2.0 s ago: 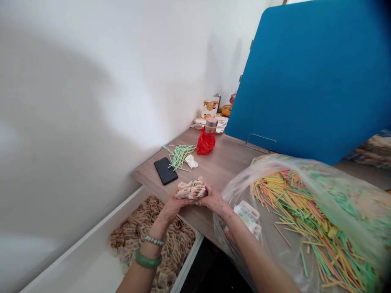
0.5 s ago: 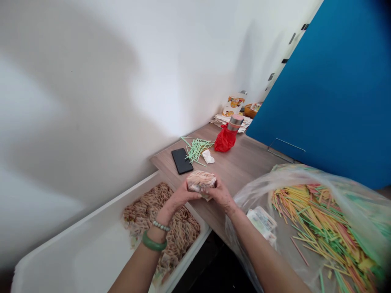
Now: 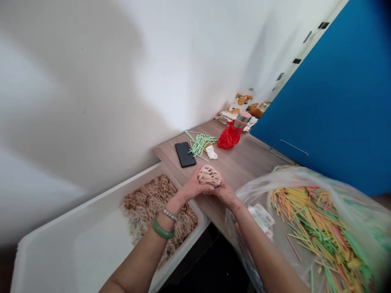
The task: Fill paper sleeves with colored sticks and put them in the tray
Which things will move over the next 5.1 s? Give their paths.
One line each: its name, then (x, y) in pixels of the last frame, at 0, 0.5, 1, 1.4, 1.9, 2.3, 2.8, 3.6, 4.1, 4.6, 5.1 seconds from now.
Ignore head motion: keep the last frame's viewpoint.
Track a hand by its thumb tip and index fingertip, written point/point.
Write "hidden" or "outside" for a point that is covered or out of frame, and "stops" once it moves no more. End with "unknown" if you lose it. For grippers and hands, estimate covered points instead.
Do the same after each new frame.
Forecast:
bundle of filled paper sleeves: (209, 176) (207, 179) (173, 197) (136, 259) (142, 262) (145, 264) (151, 256) (151, 259) (151, 259) (151, 259) hidden
left hand: (214, 190)/(208, 166) (211, 190)/(211, 173) (173, 214)/(181, 191) (137, 275)/(141, 259) unknown
right hand: (206, 191)/(205, 172) (205, 190)/(205, 175) (173, 206)/(176, 197) (141, 277)/(143, 257) unknown

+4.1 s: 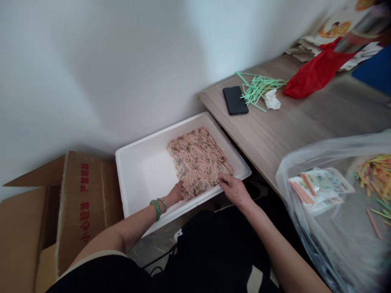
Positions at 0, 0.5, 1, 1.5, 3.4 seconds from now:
single printed paper sleeve: hidden hidden hidden (328, 176) outside
left hand: (185, 197)/(184, 183) (183, 180)/(184, 180) (330, 177)/(314, 168) (340, 160)/(321, 160) outside
right hand: (222, 183)/(219, 184) (257, 200)/(250, 201) (384, 243)/(363, 230) outside outside

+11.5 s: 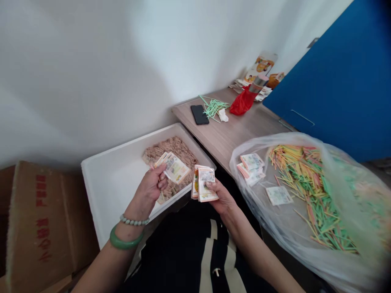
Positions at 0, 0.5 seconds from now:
thick stack of paper sleeves: (205, 183) (254, 200)
thin stack of paper sleeves: (173, 168) (214, 198)
green and orange paper sleeves: (195, 182) (241, 192)
left hand: (166, 164)/(160, 174) (214, 184)/(197, 190)
right hand: (205, 185)/(202, 175) (259, 203)/(250, 187)

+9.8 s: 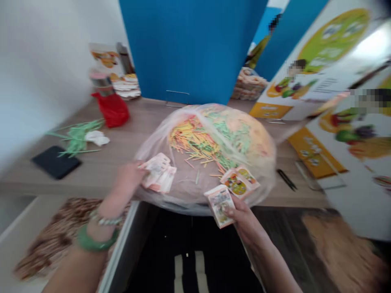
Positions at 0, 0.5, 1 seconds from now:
small bunch of colored sticks: hidden (153, 217) (159, 231)
thick stack of paper sleeves: (221, 205) (238, 185) (232, 186)
left hand: (148, 172)/(147, 171) (173, 216)/(168, 219) (177, 229)/(172, 235)
right hand: (226, 209)/(219, 197) (241, 186)/(244, 179) (236, 192)/(246, 172)

